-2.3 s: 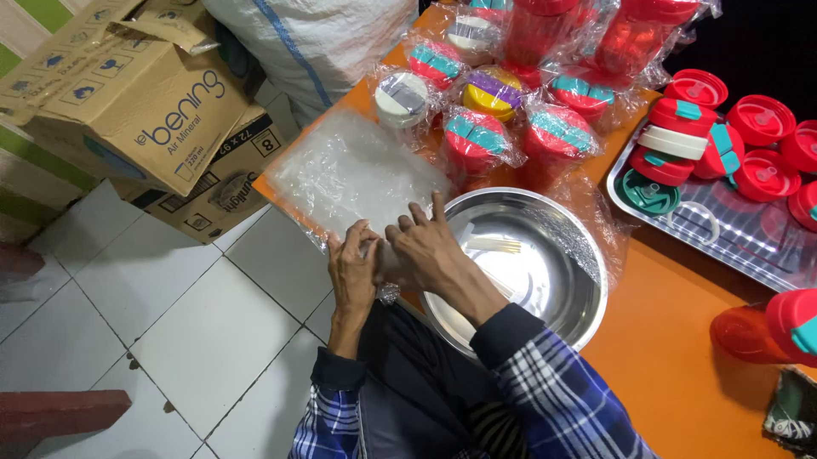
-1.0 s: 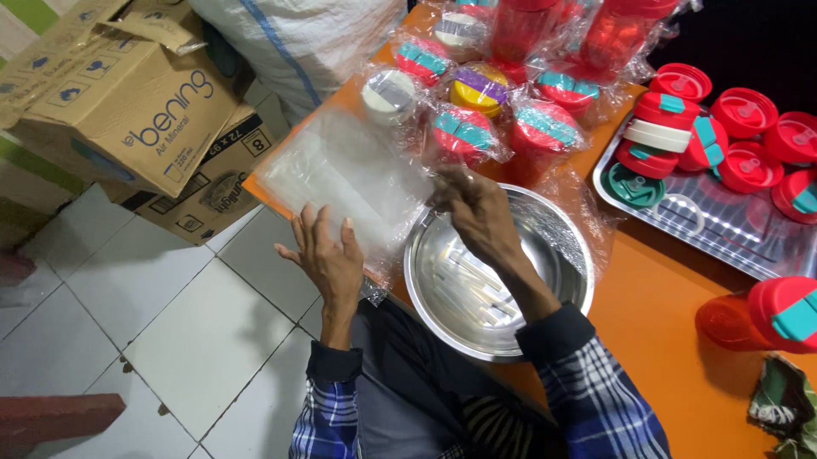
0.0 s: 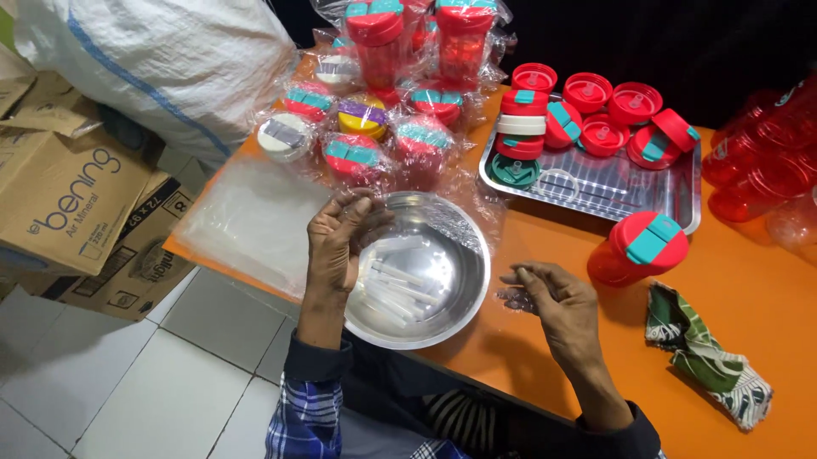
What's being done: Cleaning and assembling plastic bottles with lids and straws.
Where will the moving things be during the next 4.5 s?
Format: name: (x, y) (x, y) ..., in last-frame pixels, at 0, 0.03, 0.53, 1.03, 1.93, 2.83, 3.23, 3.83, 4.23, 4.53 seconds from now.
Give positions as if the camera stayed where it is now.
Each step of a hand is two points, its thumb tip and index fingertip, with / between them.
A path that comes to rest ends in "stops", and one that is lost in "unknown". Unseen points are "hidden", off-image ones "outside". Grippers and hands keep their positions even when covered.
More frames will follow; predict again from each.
red bottle with red and teal lid: (636, 250) (636, 250) (636, 250) (636, 250) (636, 250) (636, 250) (632, 262) (643, 268) (780, 212) (689, 196)
clear plastic bag: (440, 255) (442, 255) (488, 333) (533, 356) (555, 368) (575, 383) (592, 365) (581, 336) (572, 333) (603, 323)
left hand: (369, 202)/(366, 195) (368, 201)/(368, 194) (464, 260)/(467, 258) (513, 305)/(522, 275) (552, 354)/(564, 350) (555, 363)/(540, 357) (566, 342)/(546, 340) (580, 277)/(572, 272) (587, 273)/(571, 266) (609, 271)/(599, 263)
right hand: (523, 273)/(518, 267) (524, 277)/(520, 271) (643, 345)/(537, 313) (565, 316)/(555, 302) (580, 345)/(583, 319) (681, 285)/(641, 212) (625, 282)/(662, 231) (636, 286)/(678, 229) outside (683, 230)/(764, 142)

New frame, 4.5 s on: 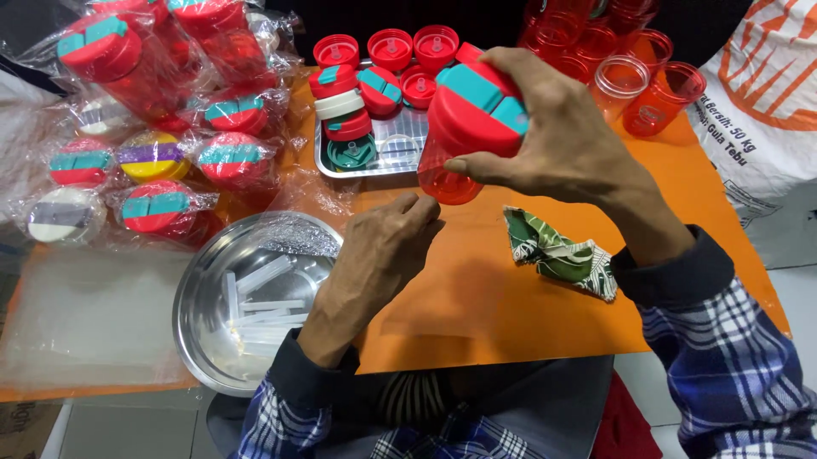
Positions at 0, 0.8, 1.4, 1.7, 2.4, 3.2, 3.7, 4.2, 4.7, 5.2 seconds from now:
red bottle with red and teal lid: (467, 128) (452, 163) (436, 177) (427, 181) (429, 187) (423, 217) (426, 202) (425, 227) (439, 244) (442, 254)
clear plastic bag: (446, 273) (434, 253) (431, 242) (422, 243) (426, 243) (429, 248) (433, 233) (429, 240) (443, 238) (445, 240)
left hand: (435, 223)/(421, 220) (461, 219)/(344, 146) (450, 218)/(347, 139) (436, 222)/(336, 144) (460, 251)/(339, 141) (437, 241)/(360, 151) (447, 275)/(392, 179) (455, 266)/(395, 179) (463, 279)/(406, 209) (461, 296)/(401, 210)
right hand: (446, 172)/(478, 64) (436, 191)/(457, 97) (416, 225)/(434, 109) (407, 232)/(420, 116) (423, 230)/(422, 125) (421, 248)/(401, 153) (415, 204)/(413, 135) (429, 166)/(415, 159) (475, 193)/(448, 177) (481, 174)/(446, 184)

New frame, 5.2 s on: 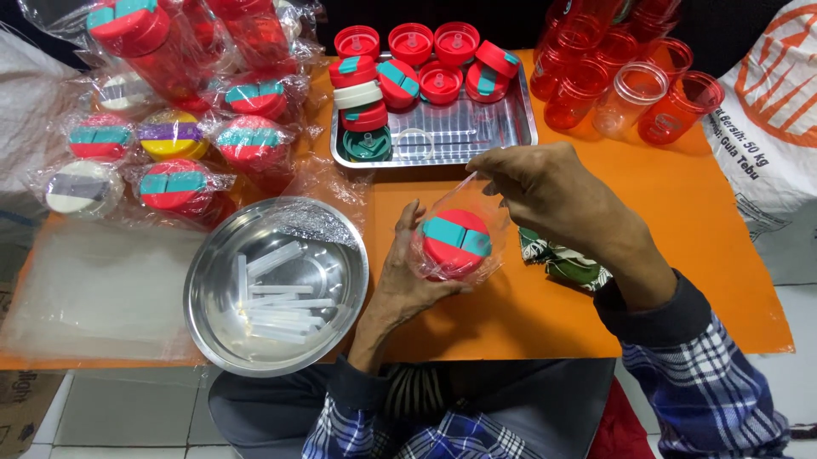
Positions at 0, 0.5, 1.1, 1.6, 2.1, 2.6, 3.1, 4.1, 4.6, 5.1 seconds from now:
clear plastic bag: (460, 232) (458, 233) (452, 233) (453, 248) (453, 251) (457, 230) (473, 218) stops
left hand: (471, 289)/(415, 201) (415, 216)/(418, 216) (416, 184)/(418, 181) (425, 183)/(431, 183) (428, 181)/(433, 182) (423, 191)/(415, 176) (423, 249)/(423, 212) (420, 220)/(407, 209) (412, 212)/(408, 187) (465, 263)/(385, 159)
right hand: (501, 167)/(466, 175) (496, 156)/(475, 164) (463, 184)/(459, 196) (446, 260)/(460, 229) (460, 255)/(459, 231) (467, 197)/(473, 190) (533, 225)/(521, 207) (552, 204)/(545, 194) (574, 192)/(559, 159) (544, 268)/(577, 117)

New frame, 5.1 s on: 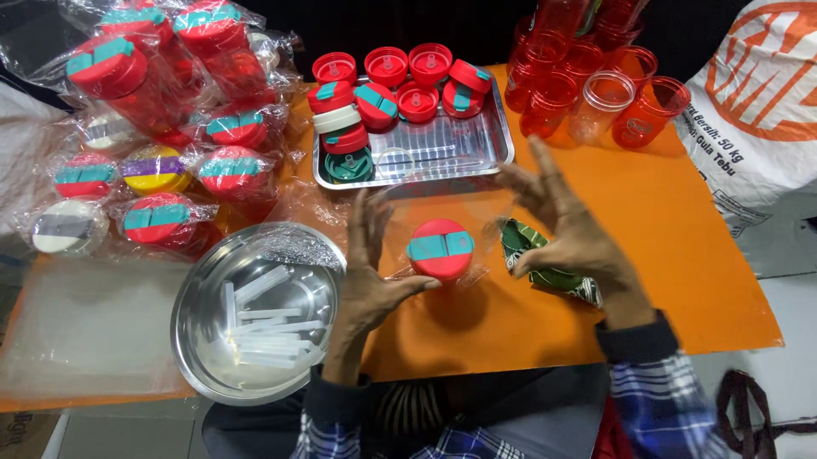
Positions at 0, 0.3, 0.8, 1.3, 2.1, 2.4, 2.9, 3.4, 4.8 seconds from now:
clear plastic bag: (440, 238) (443, 241) (438, 240) (437, 242) (440, 241) (439, 242) (439, 244) (439, 248) (449, 260)
left hand: (441, 285)/(357, 188) (447, 287)/(372, 192) (441, 267)/(413, 213) (434, 252)/(408, 210) (422, 244)/(414, 237) (421, 242)/(412, 230) (423, 255)/(412, 242) (414, 248)/(411, 247) (449, 286)/(415, 276)
right hand: (517, 285)/(538, 137) (468, 287)/(499, 160) (455, 272)/(485, 166) (452, 264)/(463, 177) (449, 245)/(451, 205) (451, 239)/(451, 209) (459, 234)/(454, 226) (457, 243)/(451, 235) (467, 247)/(467, 269)

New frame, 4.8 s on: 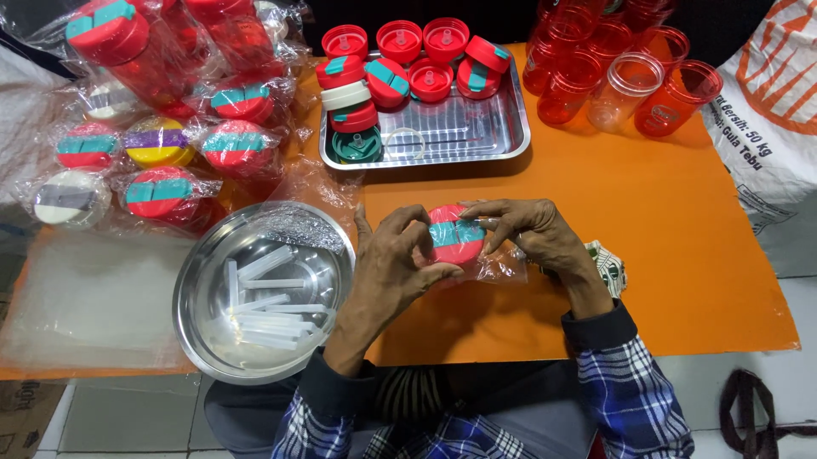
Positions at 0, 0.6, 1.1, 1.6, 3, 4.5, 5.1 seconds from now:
red bottle with red and teal lid: (452, 237) (452, 239) (450, 240) (449, 238) (446, 242) (442, 242) (438, 253)
clear plastic bag: (462, 242) (463, 243) (463, 245) (459, 240) (446, 242) (441, 252) (434, 263)
left hand: (459, 270)/(425, 258) (449, 274)/(446, 214) (450, 276)/(446, 214) (447, 276)/(444, 213) (431, 272)/(444, 201) (387, 236)/(413, 215) (370, 211)/(408, 201)
right hand: (480, 230)/(480, 253) (534, 221)/(511, 187) (493, 260)/(491, 264) (522, 269)/(518, 249) (432, 281)/(441, 204) (446, 286)/(475, 220) (418, 224)/(413, 213)

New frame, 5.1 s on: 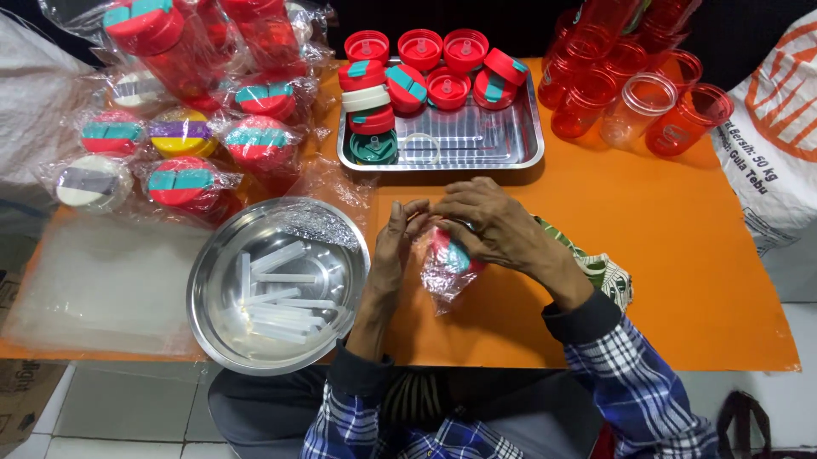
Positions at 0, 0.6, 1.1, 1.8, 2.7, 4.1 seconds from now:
red bottle with red and teal lid: (454, 254) (464, 238) (473, 243) stops
clear plastic bag: (449, 263) (463, 233) (473, 240) stops
left hand: (392, 208)/(427, 202) (470, 227)/(462, 204) (443, 216)/(455, 208) (446, 216)/(460, 213) (429, 217)/(453, 213) (461, 298)/(450, 211)
right hand: (437, 224)/(432, 213) (474, 205)/(479, 218) (450, 284)/(485, 217) (446, 283)/(507, 185) (451, 278)/(484, 209) (472, 280)/(476, 212)

